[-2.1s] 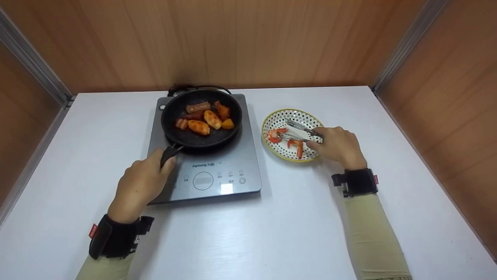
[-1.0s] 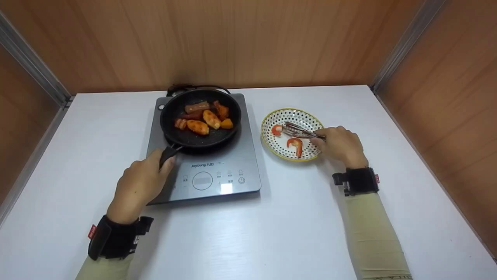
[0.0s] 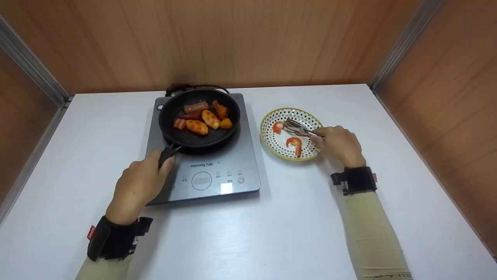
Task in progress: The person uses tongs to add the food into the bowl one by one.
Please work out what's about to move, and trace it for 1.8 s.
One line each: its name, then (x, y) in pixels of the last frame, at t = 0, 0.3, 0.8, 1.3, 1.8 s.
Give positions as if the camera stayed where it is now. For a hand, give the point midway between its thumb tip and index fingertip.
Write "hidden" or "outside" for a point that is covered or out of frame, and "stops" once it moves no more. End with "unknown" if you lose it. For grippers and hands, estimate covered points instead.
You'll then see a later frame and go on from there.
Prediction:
metal tongs: (304, 130) (305, 127) (300, 123) (283, 121) (258, 121)
orange and white shrimp: (278, 127) (279, 122) (273, 117) (255, 115) (228, 113)
right hand: (310, 135) (310, 133) (307, 130) (293, 130) (269, 133)

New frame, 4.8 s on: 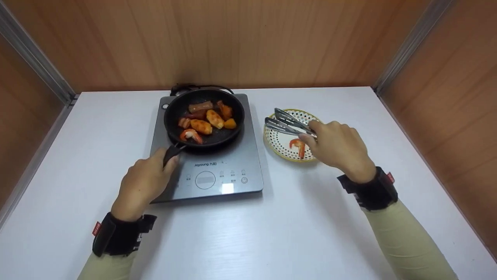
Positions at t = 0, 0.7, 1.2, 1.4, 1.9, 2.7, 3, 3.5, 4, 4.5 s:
metal tongs: (292, 126) (319, 149) (318, 149) (317, 147) (314, 145) (311, 139) (307, 132) (284, 118) (255, 117) (242, 122)
orange and white shrimp: (299, 145) (299, 145) (299, 145) (296, 144) (292, 141) (286, 136) (281, 129) (256, 117) (227, 123) (220, 132)
right hand: (302, 135) (328, 157) (327, 160) (327, 157) (322, 155) (320, 147) (317, 140) (299, 127) (271, 123) (254, 124)

